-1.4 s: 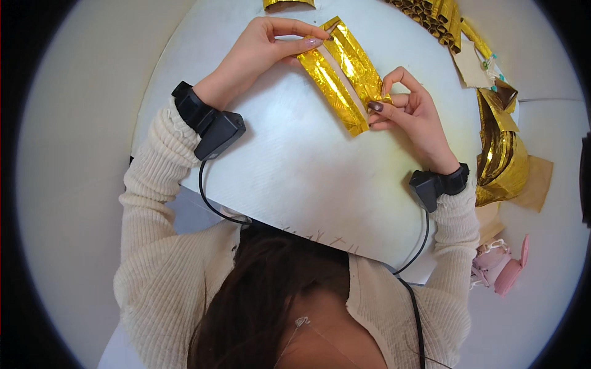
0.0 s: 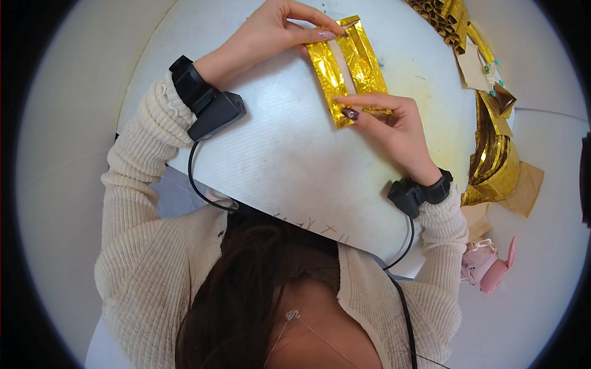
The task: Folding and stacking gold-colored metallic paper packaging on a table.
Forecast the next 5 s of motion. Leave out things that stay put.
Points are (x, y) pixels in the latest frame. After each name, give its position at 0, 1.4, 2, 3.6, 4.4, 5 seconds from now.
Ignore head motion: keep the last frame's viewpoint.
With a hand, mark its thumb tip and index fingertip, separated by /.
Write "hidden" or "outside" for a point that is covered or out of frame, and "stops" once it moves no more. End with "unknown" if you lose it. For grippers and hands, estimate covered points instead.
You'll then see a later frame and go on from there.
gold foil paper sheet: (347, 72) (360, 50) (355, 56) (350, 60) (360, 66) (360, 72)
left hand: (327, 38)/(336, 34) (333, 12)/(351, 19) (331, 17)/(338, 20) (328, 30)/(332, 23) (330, 42)/(337, 36) (329, 55)/(338, 54)
right hand: (352, 118)/(340, 108) (402, 79)/(402, 66) (402, 79)/(398, 61) (398, 79)/(390, 60) (403, 84)/(399, 68) (402, 85)/(395, 75)

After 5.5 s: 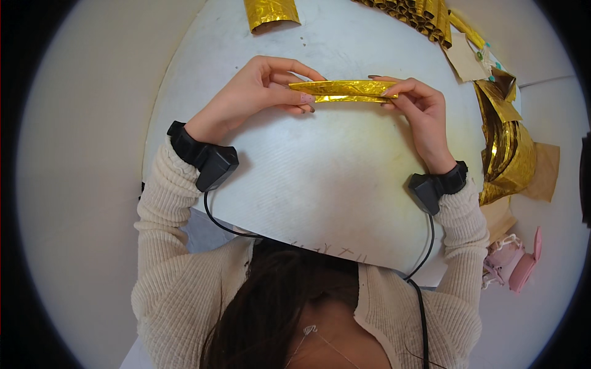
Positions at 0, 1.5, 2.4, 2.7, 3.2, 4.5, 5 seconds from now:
gold foil paper sheet: (345, 90) (321, 116) (320, 122) (319, 113) (315, 111) (322, 101) (318, 99)
left hand: (310, 98)/(321, 82) (334, 118)/(345, 115) (340, 110)/(346, 132) (332, 97)/(344, 99) (330, 95)/(341, 104) (322, 91)/(340, 84) (326, 101)/(344, 85)
right hand: (394, 92)/(383, 93) (364, 112)/(360, 96) (356, 110)/(363, 102) (357, 104)/(362, 96) (362, 100)/(360, 95) (365, 99)/(359, 94) (363, 98)/(355, 91)

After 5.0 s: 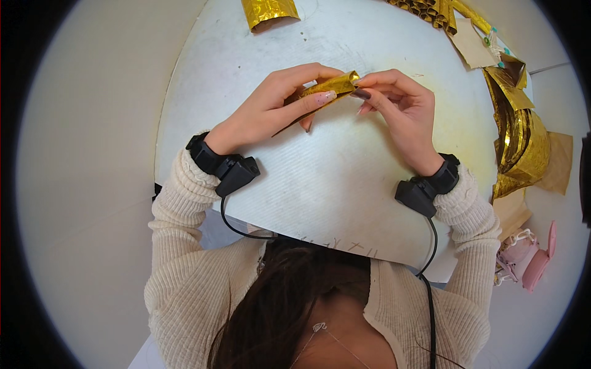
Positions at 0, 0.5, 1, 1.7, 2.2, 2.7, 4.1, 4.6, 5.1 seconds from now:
gold foil paper sheet: (320, 94) (318, 111) (317, 111) (319, 112) (316, 122) (314, 130) (311, 127) (316, 125) (327, 133)
left hand: (327, 95)/(346, 79) (334, 98)/(353, 80) (333, 98)/(349, 86) (335, 100)/(346, 84) (332, 101)/(343, 86) (331, 101)/(342, 86) (334, 95)/(347, 97) (331, 102)/(344, 100) (334, 115)/(344, 105)
right hand: (366, 91)/(357, 83) (360, 96)/(353, 90) (361, 96)/(354, 90) (360, 93)/(355, 84) (356, 96)/(352, 90) (355, 94)/(350, 86) (349, 88)/(351, 86) (350, 95)/(358, 90) (353, 105)/(366, 85)

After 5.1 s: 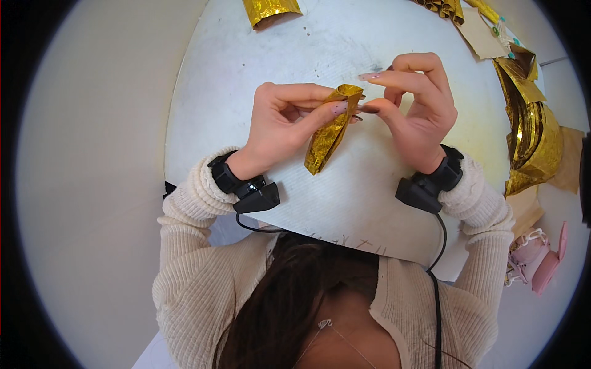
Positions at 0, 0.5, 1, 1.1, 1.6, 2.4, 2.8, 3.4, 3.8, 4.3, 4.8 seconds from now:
gold foil paper sheet: (332, 129) (335, 135) (327, 139) (331, 133) (333, 113) (357, 59) (362, 55) (346, 46) (348, 57) (351, 63) (353, 44)
left hand: (339, 110)/(350, 100) (340, 111)/(350, 99) (339, 106)/(347, 101) (338, 103)/(346, 98) (345, 99)/(355, 81) (319, 67)/(324, 47) (322, 74)/(320, 70) (311, 56)/(301, 49) (316, 85)/(298, 78) (309, 90)/(286, 92) (300, 61)/(284, 54)
right hand: (358, 99)/(370, 79) (356, 101)/(365, 91) (351, 100)/(361, 88) (351, 94)/(363, 85) (366, 66)/(368, 64) (412, 40)/(408, 47) (416, 40)/(412, 47) (394, 46)/(398, 49) (397, 48)/(398, 51) (394, 52)/(395, 55) (402, 54)/(409, 55)

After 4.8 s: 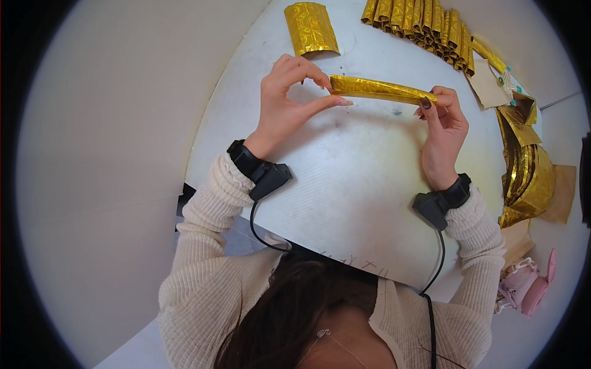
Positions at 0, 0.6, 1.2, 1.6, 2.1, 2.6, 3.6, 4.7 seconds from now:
left hand: (335, 98)/(324, 89) (329, 82)/(325, 79) (344, 97)/(348, 89) (348, 99)/(351, 92) (354, 116)/(355, 98) (355, 104)/(349, 94) (341, 100)/(340, 93) (347, 112)/(342, 68)
right hand: (419, 103)/(425, 104) (417, 101)/(422, 103) (425, 94)/(425, 99) (425, 90)/(421, 96) (431, 88)/(427, 98) (429, 92)/(425, 103) (422, 96)/(421, 107) (429, 98)/(426, 110)

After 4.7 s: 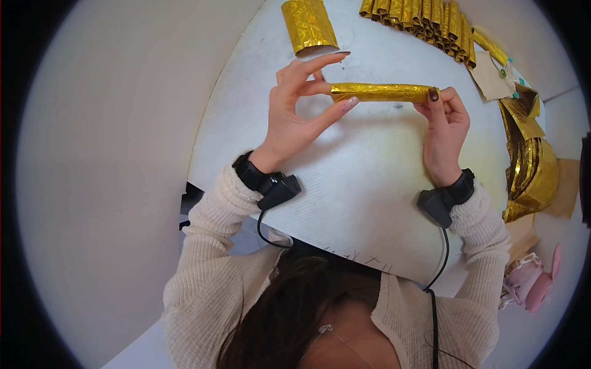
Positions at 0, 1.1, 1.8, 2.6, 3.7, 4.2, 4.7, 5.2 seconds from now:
gold foil paper sheet: (383, 92) (383, 89) (383, 87) (376, 103) (371, 121) (381, 114) (392, 100) (389, 93)
left hand: (347, 106)/(340, 61) (340, 98)/(325, 74) (338, 89)/(309, 60) (314, 68)/(322, 68) (357, 130)/(363, 128) (362, 118)/(367, 108) (348, 127)/(332, 101) (345, 116)/(339, 96)
right hand: (430, 90)/(427, 103) (432, 95)/(432, 105) (427, 100)/(431, 108) (423, 94)/(424, 102) (406, 96)/(408, 105) (414, 90)/(415, 98) (444, 93)/(442, 101) (443, 97)/(443, 105)

